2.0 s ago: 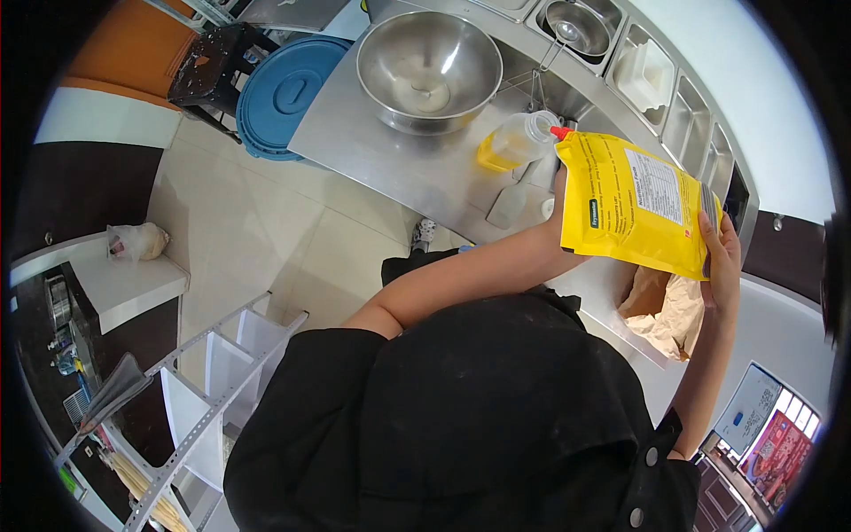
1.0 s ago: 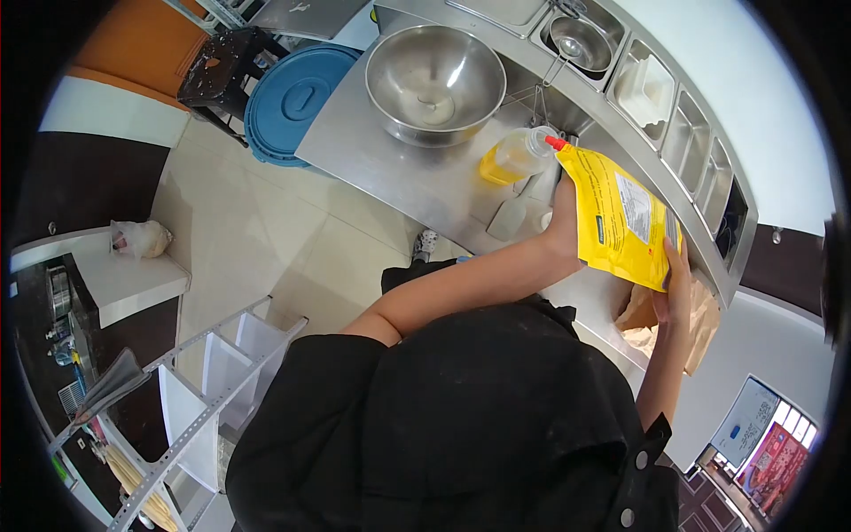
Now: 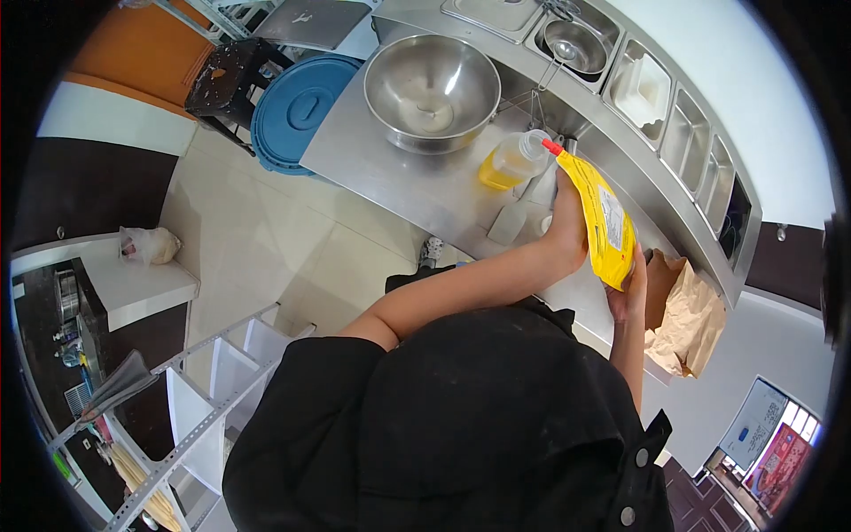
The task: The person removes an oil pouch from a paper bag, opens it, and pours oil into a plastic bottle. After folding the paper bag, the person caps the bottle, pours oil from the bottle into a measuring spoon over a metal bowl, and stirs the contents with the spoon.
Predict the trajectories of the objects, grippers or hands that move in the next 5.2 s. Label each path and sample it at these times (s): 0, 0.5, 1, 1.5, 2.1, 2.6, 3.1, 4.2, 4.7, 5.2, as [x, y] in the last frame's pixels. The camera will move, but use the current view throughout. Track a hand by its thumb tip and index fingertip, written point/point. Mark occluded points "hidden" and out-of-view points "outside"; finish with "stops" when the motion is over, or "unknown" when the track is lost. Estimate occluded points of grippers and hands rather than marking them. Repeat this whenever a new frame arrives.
yellow vegetable oil pouch: [602, 221] [599, 218] [617, 247] [594, 294] [613, 293] [633, 299] [631, 291] [633, 292] [631, 284] [627, 283]
small red pouch cap: hidden hidden hidden [668, 247] [617, 212] [720, 277] [722, 314] [703, 311] [694, 293] [686, 286]
left hand: [567, 166]/[598, 174] [568, 168]/[591, 176] [643, 219]/[642, 200] [648, 289]/[660, 282] [639, 298]/[651, 295] [662, 300]/[672, 295] [666, 291]/[673, 280] [664, 297]/[670, 284] [658, 287]/[666, 278] [654, 283]/[658, 272]
right hand: [642, 244]/[622, 234] [628, 247]/[610, 237] [612, 247]/[585, 230] [610, 266]/[577, 259] [591, 207]/[592, 196] [689, 253]/[686, 250] [680, 287]/[677, 285] [684, 295]/[684, 291] [679, 288]/[682, 279] [681, 284]/[683, 278]

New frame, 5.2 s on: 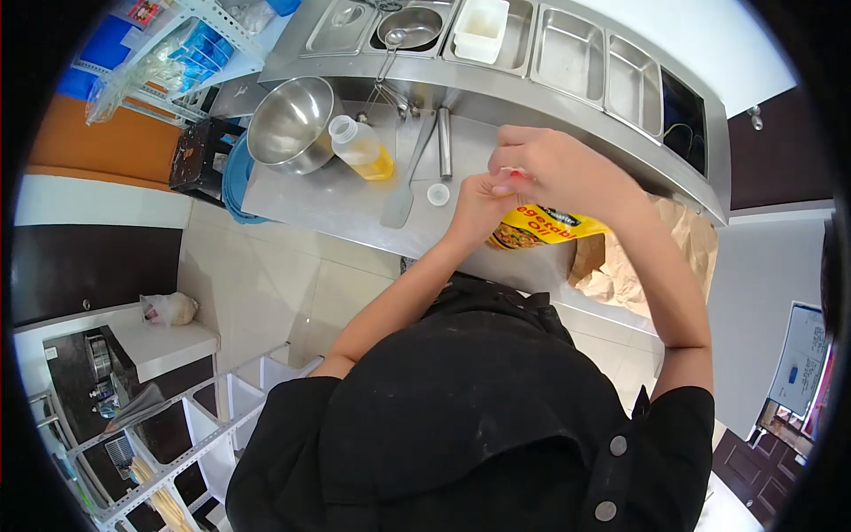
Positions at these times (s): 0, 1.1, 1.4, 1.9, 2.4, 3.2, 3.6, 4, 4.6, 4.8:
yellow vegetable oil pouch: [543, 225] [535, 192] [570, 85] [597, 18] [572, 38] [591, 71] stops
brown paper bag: [654, 255] [654, 255] [654, 255] [654, 255] [654, 255] [634, 254] [643, 240] [585, 248] [539, 222] [537, 205]
small red pouch cap: [516, 173] [524, 136] [582, 19] outside [536, 9] [533, 6] hidden hidden hidden hidden
small red seal ring: [539, 176] [539, 176] [539, 176] [539, 176] [539, 176] hidden hidden [614, 248] hidden hidden
left hand: [527, 201]/[527, 187] [536, 163]/[532, 155] [585, 37]/[579, 35] [522, 100]/[529, 101] [536, 148]/[540, 142] [533, 188]/[535, 185] [520, 181]/[526, 175] [597, 249]/[600, 247] [551, 198]/[563, 214] [530, 176]/[532, 182]
right hand: [519, 177]/[522, 170] [562, 165]/[567, 156] [631, 44]/[632, 39] outside [581, 12]/[584, 10] [688, 271]/[692, 280] [672, 279]/[665, 290] [647, 286]/[635, 293] [593, 256]/[610, 193] [581, 249]/[604, 230]

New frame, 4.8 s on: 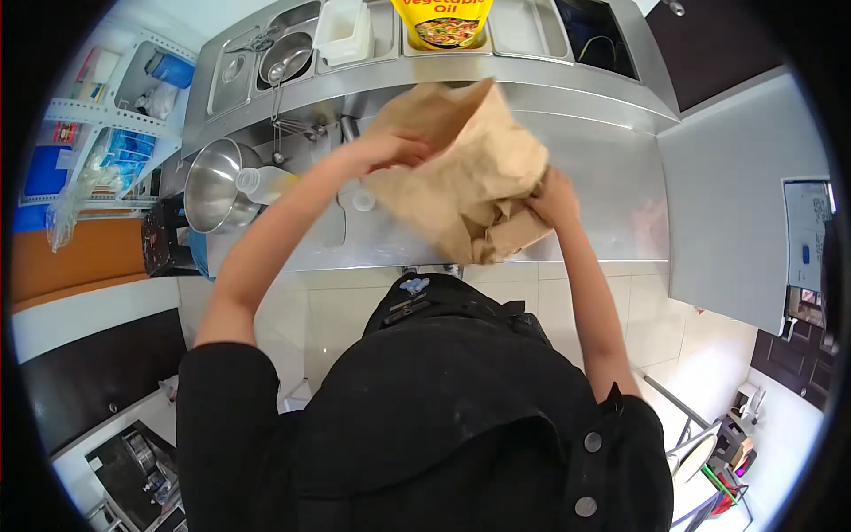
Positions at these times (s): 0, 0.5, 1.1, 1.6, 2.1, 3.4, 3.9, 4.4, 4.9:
brown paper bag: [459, 173] [458, 143] [473, 166] [466, 183] [464, 174] [485, 151] [487, 151] [517, 166] [535, 182]
left hand: [422, 151]/[431, 156] [466, 232]/[469, 205] [466, 229]/[473, 204] [453, 214]/[450, 207] [466, 228]/[465, 196] [460, 163]/[459, 146] [480, 156]/[461, 138] [522, 171]/[513, 161] [532, 208]/[538, 179]
right hand: [525, 199]/[543, 172] [493, 215]/[525, 180] [488, 213]/[507, 200] [487, 215]/[501, 209] [471, 228]/[472, 191] [500, 148]/[503, 138] [508, 136]/[515, 132] [527, 137]/[522, 146] [558, 125]/[545, 125]

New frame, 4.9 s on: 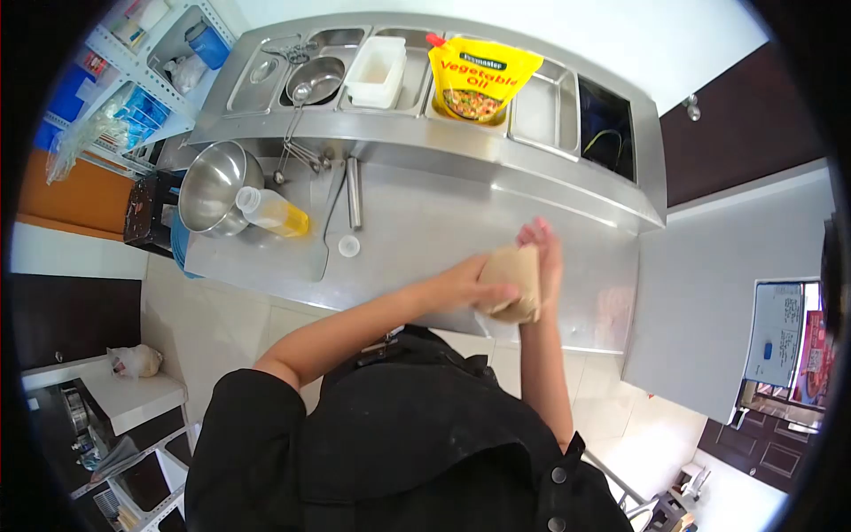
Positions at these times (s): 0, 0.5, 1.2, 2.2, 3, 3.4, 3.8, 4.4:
brown paper bag: [513, 282] [495, 239] [573, 93] [567, 106] stops
clear plastic bottle: [273, 213] [273, 213] [273, 213] [269, 210] [308, 208] stops
translucent flip-top bottle cap: [348, 246] [348, 246] [348, 246] [306, 205] [246, 198] [234, 196] [246, 202] [231, 195]
left hand: [505, 302]/[516, 273] [506, 235]/[493, 222] [328, 293]/[342, 283] [217, 235]/[215, 205] [258, 224]/[255, 196] [256, 223]/[254, 193] [258, 225]/[255, 196] [250, 228]/[253, 198]
right hand: [548, 228]/[536, 224] [475, 259]/[499, 241] [573, 71]/[596, 86] [288, 219]/[300, 196] [239, 210]/[237, 190] [220, 203]/[229, 188] [241, 215]/[236, 195] [224, 205]/[221, 188]

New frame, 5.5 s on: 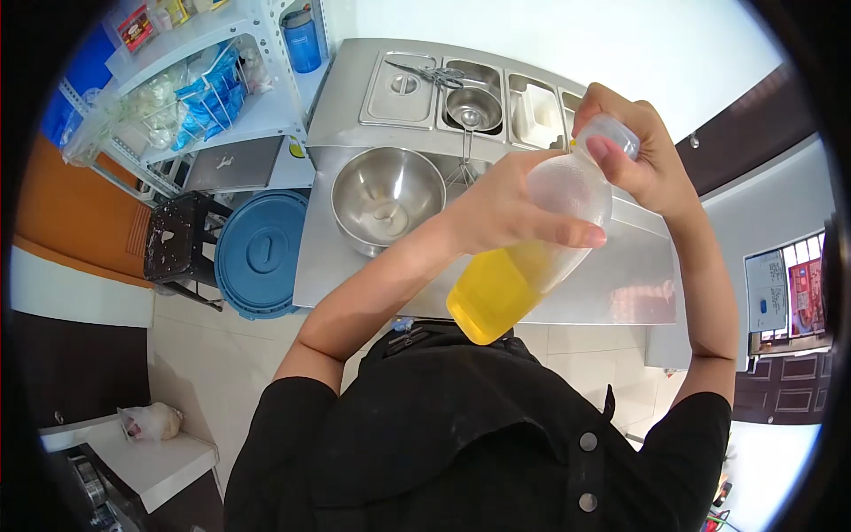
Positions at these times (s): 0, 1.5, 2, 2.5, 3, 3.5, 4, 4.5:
clear plastic bottle: [532, 246] [587, 193] [608, 205] [607, 215] [555, 278] [586, 243] [594, 226] [498, 238]
translucent flip-top bottle cap: [606, 138] [639, 95] [663, 124] [667, 145] [597, 245] [609, 202] [624, 178] [456, 199]
metal measuring spoon set: [467, 157] [467, 157] [467, 157] [467, 157] [467, 157] [467, 141] [468, 125] [395, 218]
left hand: [592, 246]/[592, 204] [673, 65]/[654, 70] [696, 110]/[664, 110] [685, 153]/[662, 133] [608, 255]/[590, 241] [469, 139]/[454, 137] [476, 139]/[474, 143] [381, 236]/[381, 247]
right hand: [590, 154]/[590, 145] [571, 268]/[569, 196] [592, 267]/[596, 197] [608, 277]/[584, 215] [570, 302]/[549, 281] [574, 270]/[565, 239] [583, 242]/[577, 213] [507, 263]/[495, 216]

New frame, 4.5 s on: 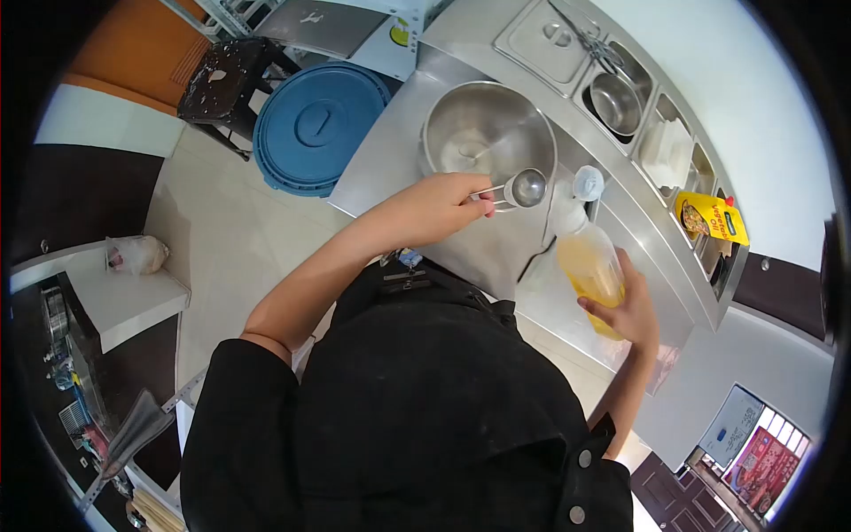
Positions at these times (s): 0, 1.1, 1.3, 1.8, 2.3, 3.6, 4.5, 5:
clear plastic bottle: [592, 273] [562, 194] [561, 194] [557, 205] [543, 221] [567, 225] stops
translucent flip-top bottle cap: [574, 206] [513, 166] [511, 167] [524, 158] [552, 172] [530, 176] [528, 182] [525, 184]
metal measuring spoon set: [505, 192] [468, 157] [465, 157] [464, 138] hidden [476, 155] [477, 161] [478, 165]
left hand: [487, 212]/[478, 218] [452, 170]/[451, 181] [450, 170]/[451, 181] [450, 156]/[451, 167] unknown
right hand: [586, 303]/[601, 250] [585, 238]/[590, 199] [586, 236]/[588, 197] [558, 244]/[569, 206] [520, 244]/[545, 219] [575, 263]/[589, 227] [578, 272]/[592, 234] [582, 275]/[593, 233]

